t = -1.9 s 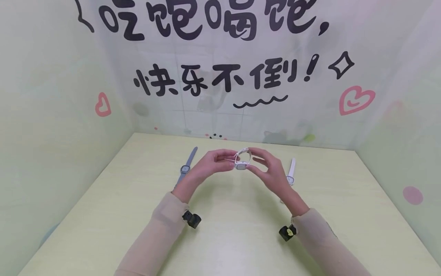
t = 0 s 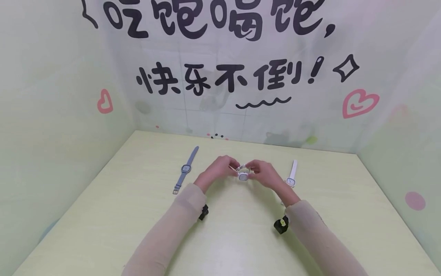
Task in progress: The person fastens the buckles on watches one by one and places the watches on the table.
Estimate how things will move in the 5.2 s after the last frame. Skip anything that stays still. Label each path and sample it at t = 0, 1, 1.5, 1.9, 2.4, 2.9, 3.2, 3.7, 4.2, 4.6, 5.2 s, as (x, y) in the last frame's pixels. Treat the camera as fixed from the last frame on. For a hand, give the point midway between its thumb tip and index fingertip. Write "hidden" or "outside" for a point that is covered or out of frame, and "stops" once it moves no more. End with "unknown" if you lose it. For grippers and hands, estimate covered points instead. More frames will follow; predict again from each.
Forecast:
left hand: (233, 171) (233, 176) (230, 173) (222, 168) (209, 160) (199, 158) (195, 157) (189, 157) (184, 159) stops
right hand: (240, 171) (239, 176) (239, 172) (233, 168) (226, 169) (217, 171) (212, 174) (207, 178) (197, 183) (188, 184) (183, 190)

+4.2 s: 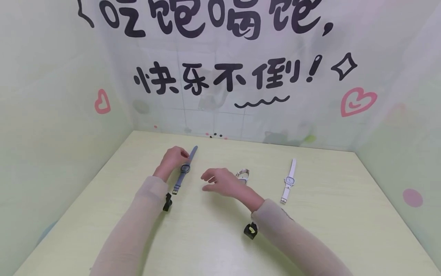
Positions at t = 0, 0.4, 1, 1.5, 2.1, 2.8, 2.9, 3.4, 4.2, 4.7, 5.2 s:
blue-gray watch: (185, 169) (185, 169) (185, 169) (184, 170) (187, 169) (190, 166) (191, 165) (195, 163) (201, 162) (209, 162) (216, 165)
left hand: (183, 159) (181, 160) (182, 162) (182, 164) (185, 160) (189, 156) (189, 156) (192, 154) (198, 152) (206, 152) (213, 155)
right hand: (196, 183) (187, 184) (182, 190) (182, 191) (182, 192) (187, 185) (188, 184) (196, 177) (207, 159) (212, 152) (216, 146)

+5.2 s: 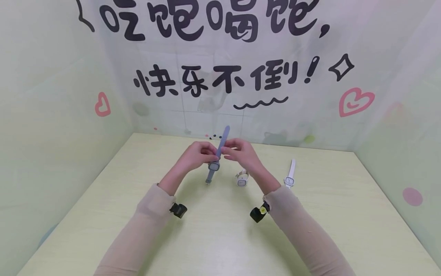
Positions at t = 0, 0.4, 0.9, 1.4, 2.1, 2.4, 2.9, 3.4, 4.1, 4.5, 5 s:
blue-gray watch: (214, 165) (217, 167) (221, 163) (224, 161) (225, 159) (224, 162) (228, 165) (230, 164) stops
left hand: (212, 156) (215, 159) (211, 158) (211, 171) (211, 162) (204, 156) (206, 151) (208, 147) (211, 146) (215, 147) (218, 149)
right hand: (216, 147) (218, 149) (220, 146) (224, 146) (224, 148) (223, 148) (230, 148) (229, 149) (227, 154) stops

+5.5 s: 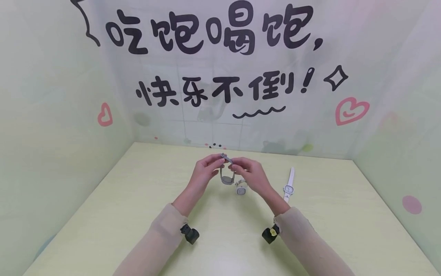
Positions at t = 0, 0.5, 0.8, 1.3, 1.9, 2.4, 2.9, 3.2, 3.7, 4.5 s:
left hand: (218, 157) (219, 158) (221, 160) (224, 161) (225, 162) (226, 161) (225, 162) (226, 164) (224, 165) (221, 168)

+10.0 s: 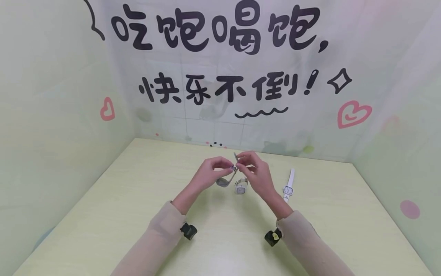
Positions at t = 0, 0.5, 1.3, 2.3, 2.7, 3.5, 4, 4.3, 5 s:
blue-gray watch: (227, 175) (226, 175) (226, 170) (224, 170) (225, 170) (229, 168) (233, 171) (232, 173) (236, 170)
right hand: (231, 161) (229, 163) (231, 166) (231, 170) (230, 170) (231, 170) stops

